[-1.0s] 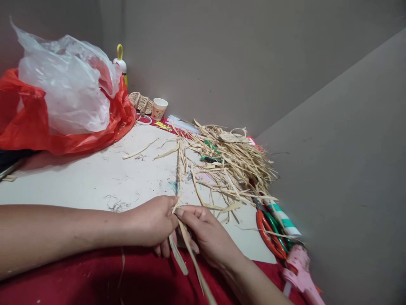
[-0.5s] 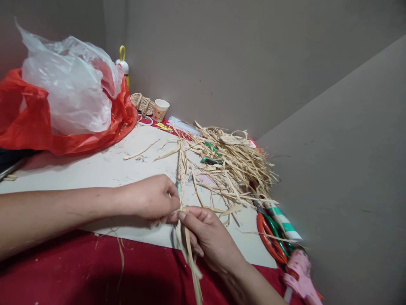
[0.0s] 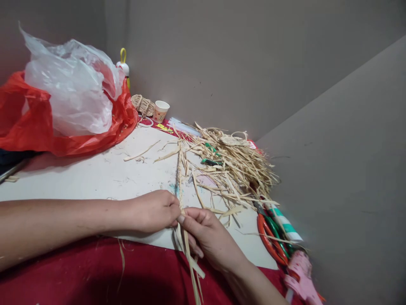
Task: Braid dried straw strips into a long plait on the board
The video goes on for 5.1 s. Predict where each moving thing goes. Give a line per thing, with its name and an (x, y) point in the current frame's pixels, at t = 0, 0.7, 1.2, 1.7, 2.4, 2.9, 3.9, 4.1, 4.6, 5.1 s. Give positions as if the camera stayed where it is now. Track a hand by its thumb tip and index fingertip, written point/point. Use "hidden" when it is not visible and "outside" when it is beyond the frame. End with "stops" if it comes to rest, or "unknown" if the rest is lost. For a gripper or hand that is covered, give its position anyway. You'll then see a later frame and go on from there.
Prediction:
long dried straw strip: (197, 191) (197, 191) (197, 191) (197, 191) (197, 191) (197, 191) (228, 225) (253, 215) (287, 254) (207, 257)
left hand: (178, 212)/(173, 225) (180, 213)/(171, 223) (178, 216)/(170, 225) (184, 217)/(175, 230) (184, 220)/(175, 221) (188, 219)/(174, 225) (194, 215)/(185, 223) (195, 216)/(186, 224) (195, 216)/(187, 227) (194, 215)/(181, 225)
right hand: (178, 215)/(173, 228) (179, 221)/(182, 236) (178, 217)/(180, 243) (175, 232)/(171, 239) (215, 297)/(224, 304) (206, 186)/(210, 195) (230, 218)/(227, 219) (258, 222)/(257, 220) (275, 255)/(276, 246) (229, 304)/(215, 274)

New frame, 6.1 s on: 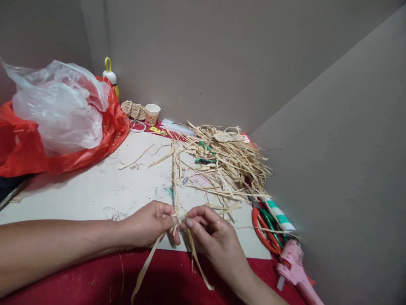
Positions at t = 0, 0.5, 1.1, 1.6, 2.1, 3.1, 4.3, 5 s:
long dried straw strip: (195, 254) (200, 257) (206, 260) (209, 256) (205, 265) (199, 261) (201, 260) (204, 255)
left hand: (184, 221)/(180, 231) (185, 219)/(177, 235) (179, 221)/(174, 238) (177, 222)/(173, 237) (168, 224)/(169, 237) (171, 228)/(167, 236) (180, 247)/(172, 259) (182, 229)/(176, 219)
right hand: (187, 218)/(186, 221) (180, 223)/(184, 227) (180, 221)/(181, 234) (181, 218)/(186, 235) (179, 225)/(183, 238) (177, 219)/(189, 237) (178, 219)/(181, 235) (181, 218)/(188, 236)

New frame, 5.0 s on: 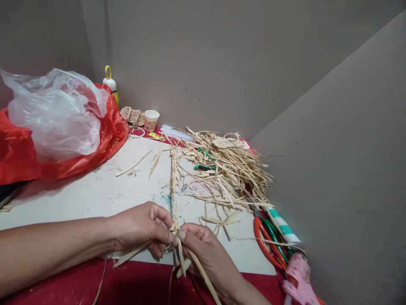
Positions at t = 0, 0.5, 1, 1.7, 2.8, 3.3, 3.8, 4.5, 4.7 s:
left hand: (179, 242)/(172, 231) (174, 229)/(174, 236) (174, 240)/(173, 230) (181, 234)/(170, 232) (177, 232)/(168, 241) (182, 232)/(173, 239) (182, 231)/(172, 233) (183, 234)/(172, 238) (179, 233)/(169, 247)
right hand: (178, 229)/(186, 249) (178, 229)/(182, 247) (177, 230)/(180, 248) (177, 230)/(180, 250) (171, 247)/(176, 270) (173, 250)/(175, 264) unknown

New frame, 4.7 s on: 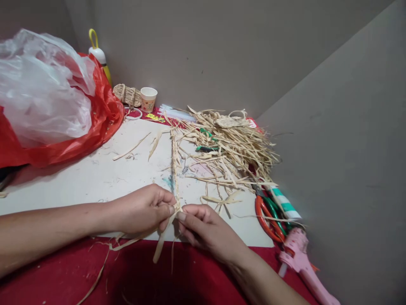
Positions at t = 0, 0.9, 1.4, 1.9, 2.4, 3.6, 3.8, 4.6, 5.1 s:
braided straw plait: (175, 174) (172, 180) (172, 180) (169, 183) stops
left hand: (178, 213)/(169, 226) (166, 227)/(169, 237) (172, 235)/(177, 231) (165, 217)/(168, 213) (164, 220)/(164, 234) (172, 223)/(167, 234) (176, 222)/(168, 238) (176, 224)/(177, 237) (175, 226)/(177, 235)
right hand: (177, 212)/(183, 235) (171, 219)/(177, 249) (167, 219)/(180, 245) (170, 221)/(173, 236) (170, 219)/(171, 237) (170, 236)/(180, 256) (173, 235)/(175, 248) (248, 192)/(240, 191) (234, 158)/(235, 164)

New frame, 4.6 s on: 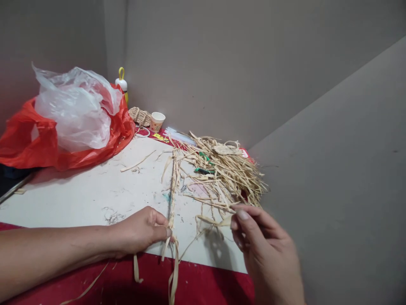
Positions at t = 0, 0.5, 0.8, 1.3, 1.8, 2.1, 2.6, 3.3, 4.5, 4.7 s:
thin dried straw strip: hidden hidden hidden (213, 199) (192, 230) (189, 248) (189, 248) (182, 267) (166, 278) (166, 280)
left hand: (176, 235)/(175, 248) (175, 236)/(175, 247) (174, 235)/(176, 246) (176, 234)/(173, 246) (175, 235)/(173, 247) (176, 234)/(172, 246) (175, 234)/(175, 246) (174, 234)/(169, 244) (170, 233)/(159, 243) (173, 233)/(166, 248)
right hand: (239, 213)/(233, 211) (229, 182)/(230, 187) (216, 180)/(216, 186) (227, 198)/(227, 201) (241, 206)/(224, 196) (245, 202)/(239, 199) (210, 225)/(205, 230) (173, 237)/(179, 248) (169, 236)/(178, 256) (169, 236)/(174, 254)

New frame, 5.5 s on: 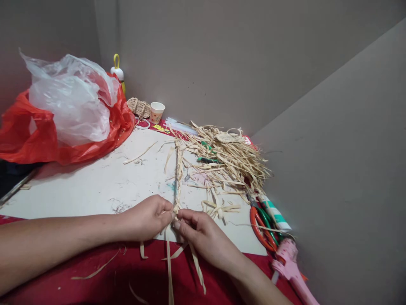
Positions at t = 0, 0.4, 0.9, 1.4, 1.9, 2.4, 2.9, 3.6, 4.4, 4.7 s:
thin dried straw strip: (169, 265) (148, 265) (146, 259) (149, 265) hidden hidden hidden hidden hidden hidden
left hand: (179, 219)/(174, 233) (172, 218)/(166, 230) (170, 213)/(167, 225) (169, 221)/(170, 233) (169, 226)/(171, 233) (168, 241)/(176, 217) (173, 227)/(174, 228) (173, 224)/(167, 230) (174, 222)/(167, 231) (173, 224)/(168, 234)
right hand: (173, 222)/(175, 234) (173, 217)/(179, 235) (174, 211)/(171, 225) (173, 214)/(174, 229) (170, 218)/(183, 243) (167, 223)/(177, 242) (171, 223)/(182, 241) (171, 226)/(183, 244) (178, 223)/(186, 241) (174, 228)/(181, 249)

